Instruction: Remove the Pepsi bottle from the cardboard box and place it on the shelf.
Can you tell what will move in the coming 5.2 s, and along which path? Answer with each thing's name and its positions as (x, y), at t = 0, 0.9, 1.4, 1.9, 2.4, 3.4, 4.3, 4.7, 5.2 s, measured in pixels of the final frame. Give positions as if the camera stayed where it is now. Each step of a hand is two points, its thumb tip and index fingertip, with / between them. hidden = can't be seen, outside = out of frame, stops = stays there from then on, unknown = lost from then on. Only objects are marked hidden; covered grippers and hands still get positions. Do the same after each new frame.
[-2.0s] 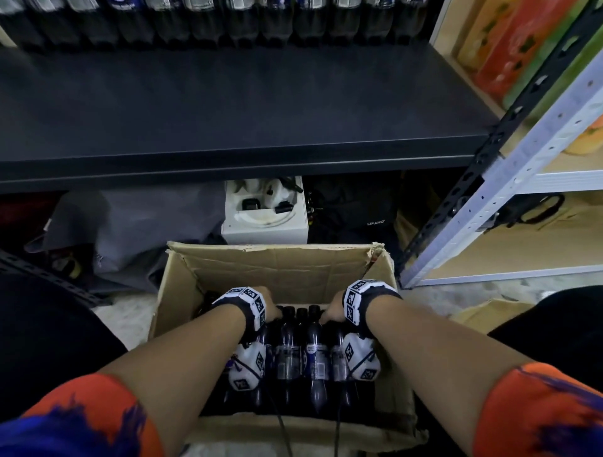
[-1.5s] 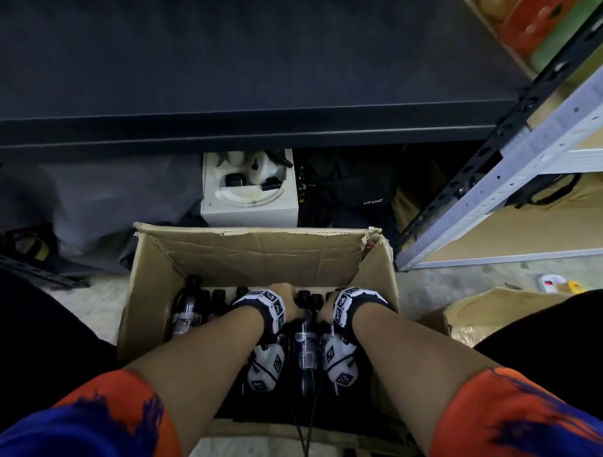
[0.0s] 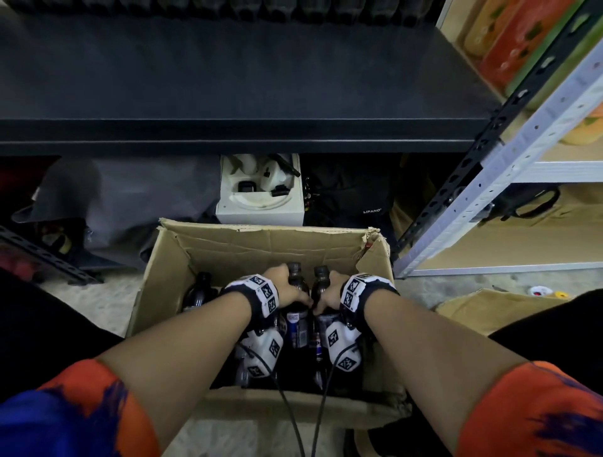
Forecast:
Pepsi bottle: (297, 322) (239, 149) (216, 13) outside outside outside outside outside outside
Pepsi bottle: (326, 322) (343, 179) (371, 13) outside outside outside outside outside outside
left hand: (313, 301)/(294, 282) (259, 115)/(238, 82) outside outside outside outside outside outside outside
right hand: (313, 310)/(326, 285) (318, 162)/(323, 122) outside outside outside outside outside outside outside

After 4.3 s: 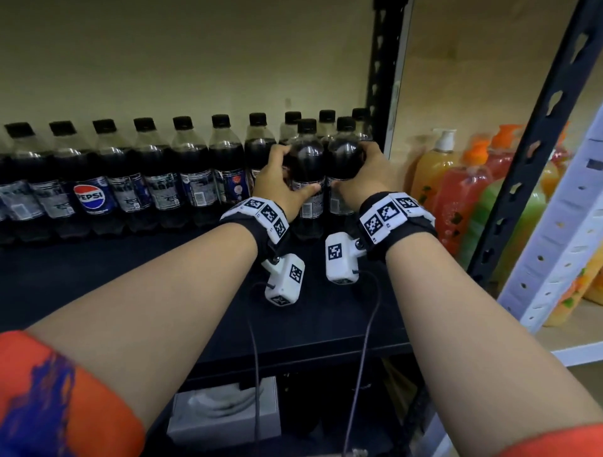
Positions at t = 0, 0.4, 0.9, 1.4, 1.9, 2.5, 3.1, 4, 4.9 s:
Pepsi bottle: (307, 181) (318, 173) stops
left hand: (318, 187)/(293, 155) (327, 179)/(303, 147) (329, 176)/(301, 142) (292, 201)/(273, 171) (236, 379)/(221, 310) outside outside outside outside
right hand: (331, 180)/(357, 148) (343, 172)/(364, 140) (349, 166)/(368, 142) (329, 202)/(352, 170) (283, 382)/(320, 288) outside outside outside outside

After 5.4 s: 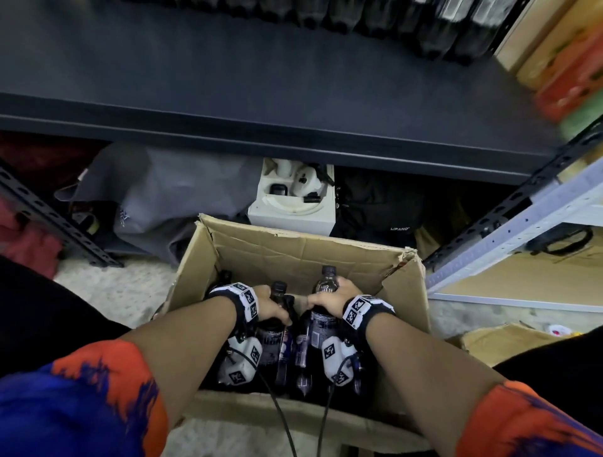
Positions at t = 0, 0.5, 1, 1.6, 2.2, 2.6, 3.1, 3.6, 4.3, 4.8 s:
Pepsi bottle: (270, 337) (297, 294) (309, 218) outside outside outside outside outside outside outside
Pepsi bottle: (323, 320) (356, 296) (404, 246) (482, 43) outside outside outside outside outside outside
left hand: (290, 322)/(279, 313) (326, 286)/(315, 272) (337, 182)/(316, 165) outside outside outside outside outside outside outside
right hand: (302, 304)/(317, 293) (333, 291)/(339, 264) (382, 216)/(387, 209) outside outside outside outside outside outside outside

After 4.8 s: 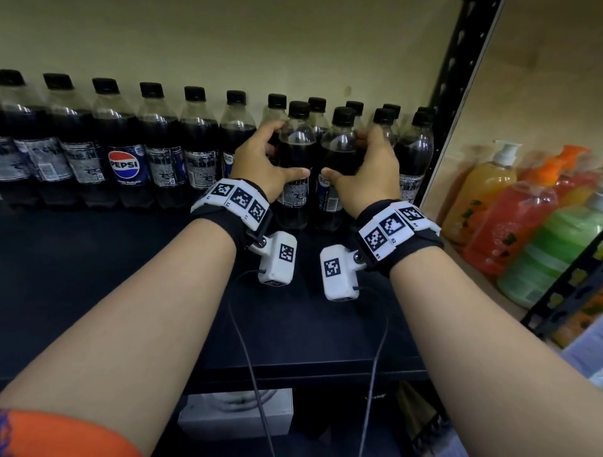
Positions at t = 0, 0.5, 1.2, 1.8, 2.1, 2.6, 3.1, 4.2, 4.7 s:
left hand: (307, 171)/(287, 126) (309, 165)/(282, 128) (289, 182)/(272, 154) (250, 363)/(234, 297) outside/(212, 446) outside outside outside outside
right hand: (325, 167)/(355, 139) (334, 155)/(358, 124) (331, 207)/(352, 184) (298, 373)/(333, 297) outside outside outside outside outside

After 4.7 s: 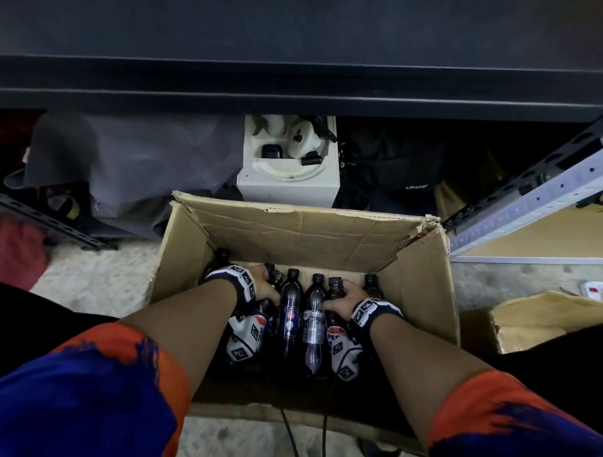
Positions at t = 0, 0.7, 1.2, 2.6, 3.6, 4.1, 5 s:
Pepsi bottle: (256, 318) (268, 315) (271, 304) hidden hidden hidden outside
Pepsi bottle: (337, 327) (337, 329) (332, 318) hidden hidden hidden outside
left hand: (283, 308)/(266, 287) (292, 310)/(272, 278) (301, 294)/(290, 281) unknown
right hand: (316, 307)/(333, 290) (316, 307)/(328, 297) (312, 287)/(321, 279) unknown

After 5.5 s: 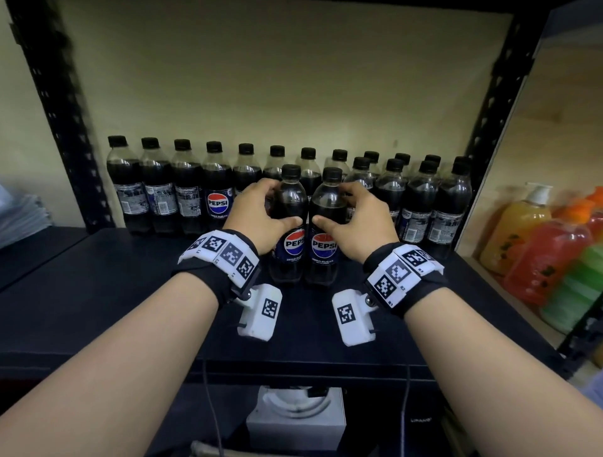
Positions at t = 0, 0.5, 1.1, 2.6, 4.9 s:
Pepsi bottle: (288, 226) (294, 214) (291, 207) (289, 218) (289, 218)
Pepsi bottle: (326, 228) (331, 217) (329, 210) (318, 217) (318, 217)
left hand: (301, 219)/(282, 185) (304, 208)/(285, 176) (299, 201)/(281, 170) (270, 256)/(253, 226) unknown
right hand: (315, 216)/(339, 186) (317, 206)/(341, 175) (311, 202)/(333, 168) (331, 268)/(350, 230) outside

